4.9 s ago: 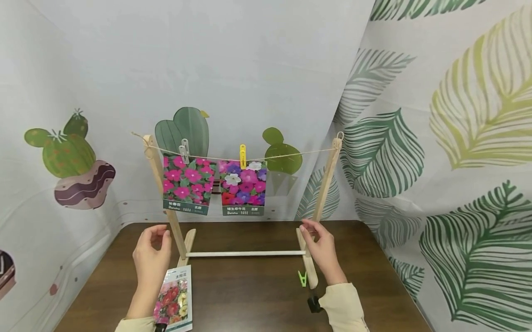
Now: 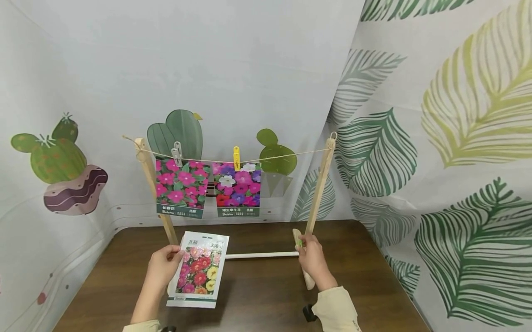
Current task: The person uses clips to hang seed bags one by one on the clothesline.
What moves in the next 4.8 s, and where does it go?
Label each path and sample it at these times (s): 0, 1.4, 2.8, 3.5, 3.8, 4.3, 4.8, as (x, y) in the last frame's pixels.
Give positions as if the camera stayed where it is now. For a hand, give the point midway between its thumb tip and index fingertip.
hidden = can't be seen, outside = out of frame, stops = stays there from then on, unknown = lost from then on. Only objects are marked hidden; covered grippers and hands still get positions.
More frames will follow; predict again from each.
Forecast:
white seed packet with colorful flowers: (199, 269) (246, 222) (277, 201) (286, 197) (287, 194) stops
green clothespin: (298, 244) (307, 196) (310, 167) (303, 157) (299, 152) (295, 150) (291, 153)
left hand: (181, 253) (229, 208) (258, 188) (266, 184) (267, 183) stops
right hand: (299, 243) (306, 197) (309, 168) (303, 158) (300, 152) (297, 146) (294, 148)

